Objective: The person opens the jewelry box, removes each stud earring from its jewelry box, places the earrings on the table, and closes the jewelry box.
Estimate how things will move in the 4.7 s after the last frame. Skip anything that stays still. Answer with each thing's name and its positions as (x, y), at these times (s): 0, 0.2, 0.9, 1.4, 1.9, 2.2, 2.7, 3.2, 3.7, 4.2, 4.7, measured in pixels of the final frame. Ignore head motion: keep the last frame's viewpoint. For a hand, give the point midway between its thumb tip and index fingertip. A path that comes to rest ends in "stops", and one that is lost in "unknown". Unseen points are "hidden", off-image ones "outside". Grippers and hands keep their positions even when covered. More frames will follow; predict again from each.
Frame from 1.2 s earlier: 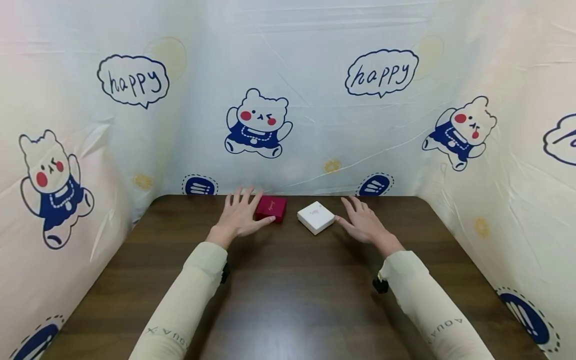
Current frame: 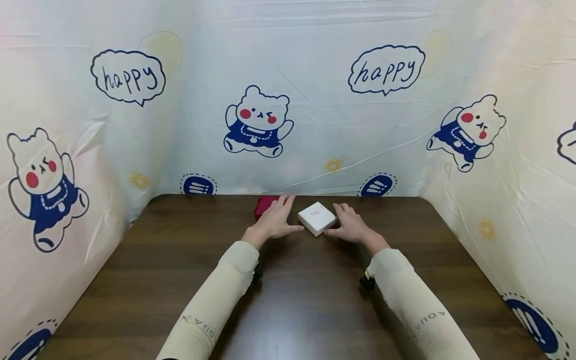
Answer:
white jewelry box lid: (317, 216) (317, 216) (316, 216) (317, 217) (317, 217) (316, 218) (311, 221) (306, 228) (300, 240) (299, 244) (299, 244)
white jewelry box base with black insert: (316, 233) (316, 233) (317, 233) (316, 234) (316, 234) (315, 234) (312, 238) (307, 244) (302, 257) (300, 262) (299, 262)
left hand: (291, 211) (295, 213) (299, 218) (302, 224) (301, 223) (301, 224) (296, 229) (289, 235) (283, 243) (281, 247) (281, 248)
right hand: (321, 217) (321, 218) (318, 221) (316, 224) (316, 224) (315, 224) (313, 230) (308, 238) (305, 252) (305, 256) (297, 245)

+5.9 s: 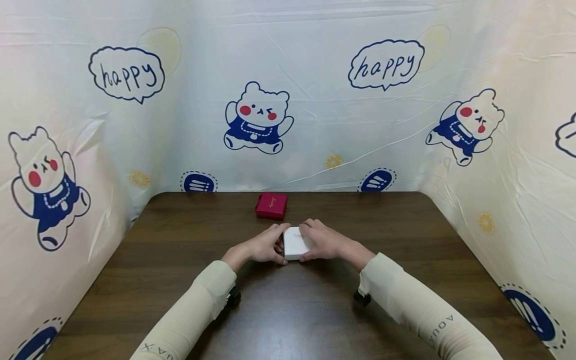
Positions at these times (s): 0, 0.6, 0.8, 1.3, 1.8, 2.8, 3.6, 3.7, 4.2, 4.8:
white jewelry box lid: (299, 241) (300, 241) (300, 241) (301, 240) (302, 240) (307, 235) (312, 236) (312, 236) (315, 234) (322, 233)
white jewelry box base with black insert: (298, 258) (298, 258) (299, 258) (299, 258) (300, 258) (301, 254) (295, 247) (295, 247) (298, 244) (301, 244)
right hand: (290, 245) (290, 244) (290, 244) (292, 244) (292, 242) (296, 240) (303, 240) (303, 240) (307, 239) (314, 239)

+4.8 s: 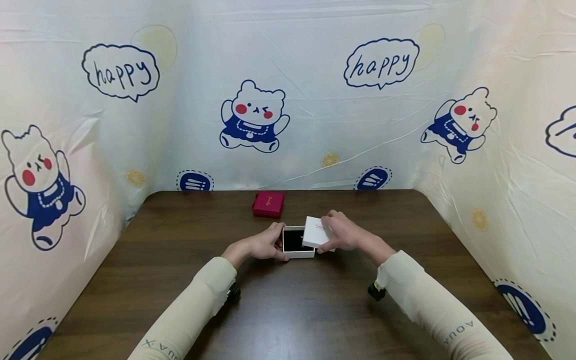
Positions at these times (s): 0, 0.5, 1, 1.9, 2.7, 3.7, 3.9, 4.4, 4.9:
white jewelry box lid: (319, 231) (322, 230) (323, 230) (339, 229) (347, 227) stops
right hand: (310, 237) (315, 235) (317, 234) (334, 231) (343, 231) (344, 229) (342, 231) (336, 232) (328, 233)

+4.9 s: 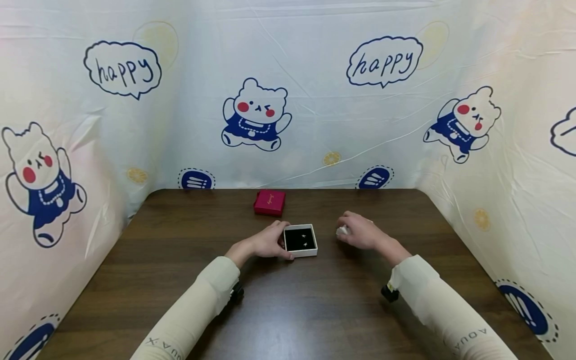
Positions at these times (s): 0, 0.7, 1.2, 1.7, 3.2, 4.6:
right hand: (330, 232) (314, 234) (305, 236) (300, 238) (296, 245) (299, 245)

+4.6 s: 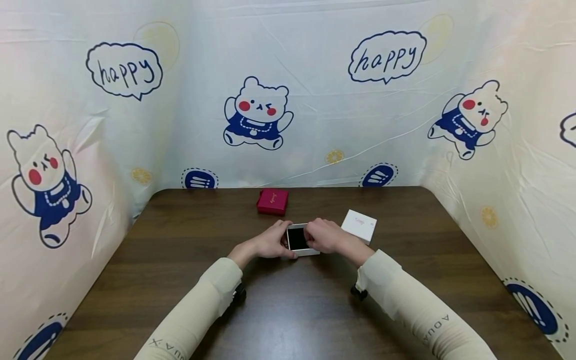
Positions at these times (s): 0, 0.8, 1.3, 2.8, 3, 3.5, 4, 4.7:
small stud earring: hidden (308, 239) (308, 236) (318, 235) (319, 235) (319, 238) (321, 242) (324, 244)
right hand: (301, 244) (303, 243) (302, 241) (310, 237) (310, 237) (312, 241) (313, 245) (317, 246)

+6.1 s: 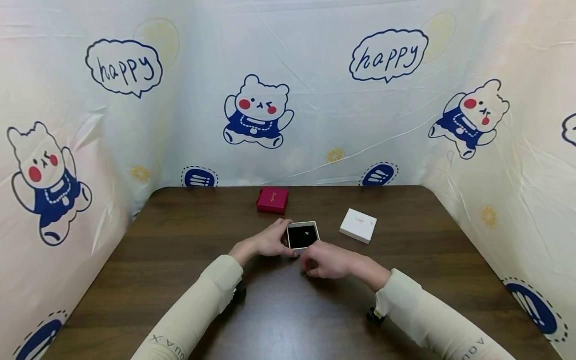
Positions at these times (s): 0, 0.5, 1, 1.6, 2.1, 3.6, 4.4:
right hand: (299, 275) (294, 279) (294, 273) (298, 256) (300, 250) (299, 235) (300, 235)

